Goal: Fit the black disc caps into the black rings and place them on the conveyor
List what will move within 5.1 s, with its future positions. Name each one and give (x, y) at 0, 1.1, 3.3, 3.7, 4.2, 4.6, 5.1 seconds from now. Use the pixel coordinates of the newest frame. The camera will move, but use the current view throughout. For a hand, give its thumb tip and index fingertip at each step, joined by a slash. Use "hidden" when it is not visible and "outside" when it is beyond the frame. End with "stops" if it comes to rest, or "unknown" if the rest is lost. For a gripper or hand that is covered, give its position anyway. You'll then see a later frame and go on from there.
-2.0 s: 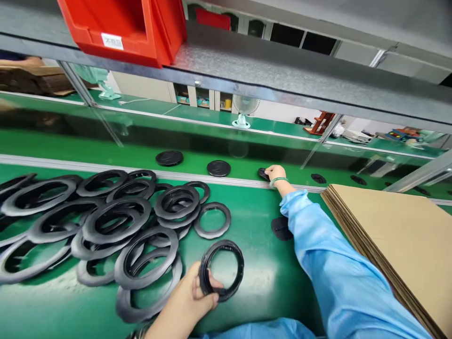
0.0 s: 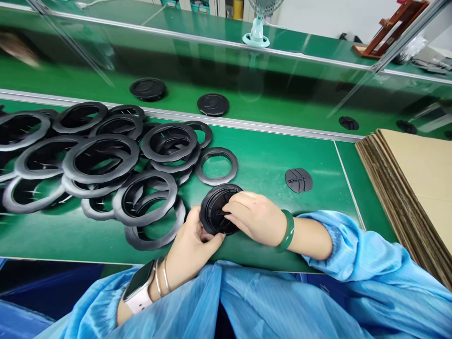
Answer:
small black ring: (222, 210) (227, 211) (152, 306) (262, 142) (251, 151) (247, 88) (249, 98)
black disc cap: (223, 210) (229, 212) (152, 303) (263, 139) (251, 148) (247, 87) (249, 96)
small black ring: (216, 167) (216, 167) (216, 167) (216, 167) (241, 219) (242, 216) (230, 213)
left hand: (226, 233)/(213, 215) (227, 234)/(216, 214) (219, 235)/(212, 220) (227, 225)/(231, 202) (224, 239)/(246, 221) (227, 230)/(238, 222) (229, 233)/(222, 209)
right hand: (226, 215)/(227, 214) (228, 215)/(219, 201) (232, 227)/(220, 215) (274, 148)/(268, 143) (263, 149)/(257, 151) (247, 108)/(246, 100) (293, 178)/(291, 171)

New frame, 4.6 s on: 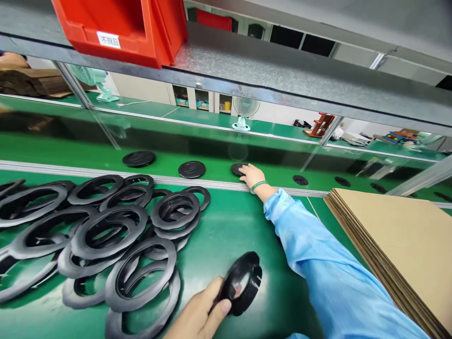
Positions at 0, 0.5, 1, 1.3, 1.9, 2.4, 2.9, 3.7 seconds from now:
small black ring: (240, 283) (227, 282) (225, 273) (224, 280) (224, 274) (225, 273) (221, 271) (225, 278)
black disc cap: hidden (285, 235) (245, 258) (232, 270) (232, 269) (230, 271) (226, 270) (226, 278)
left hand: (228, 303)/(238, 292) (229, 308)/(219, 277) (229, 303)/(218, 278) (231, 305)/(222, 275) (230, 302)/(217, 280) (229, 302)/(215, 282) (230, 298)/(214, 268) (221, 282)/(217, 274)
right hand: (239, 176)/(238, 170) (283, 233)/(281, 227) (245, 262)/(243, 259) (233, 274)/(230, 270) (236, 276)/(229, 272) (230, 276)/(227, 271) (235, 262)/(231, 245) (231, 263)/(236, 257)

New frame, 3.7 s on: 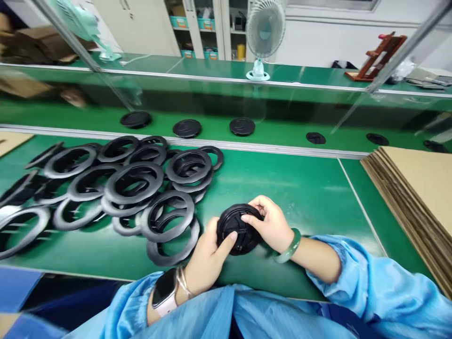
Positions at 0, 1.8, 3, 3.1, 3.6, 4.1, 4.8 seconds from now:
small black ring: (239, 229) (261, 134) stops
black disc cap: (239, 229) (261, 132) stops
small black ring: hidden (242, 228) (234, 221) stops
black disc cap: (316, 138) (308, 135) (238, 220) stops
left hand: (234, 231)/(231, 224) (243, 248)/(237, 240) (241, 242)/(229, 224) stops
right hand: (244, 217)/(249, 212) (307, 137)/(306, 134) (242, 227)/(234, 224) (241, 226)/(236, 224) (238, 228)/(236, 225) (238, 227)/(236, 224) (237, 226)/(232, 219)

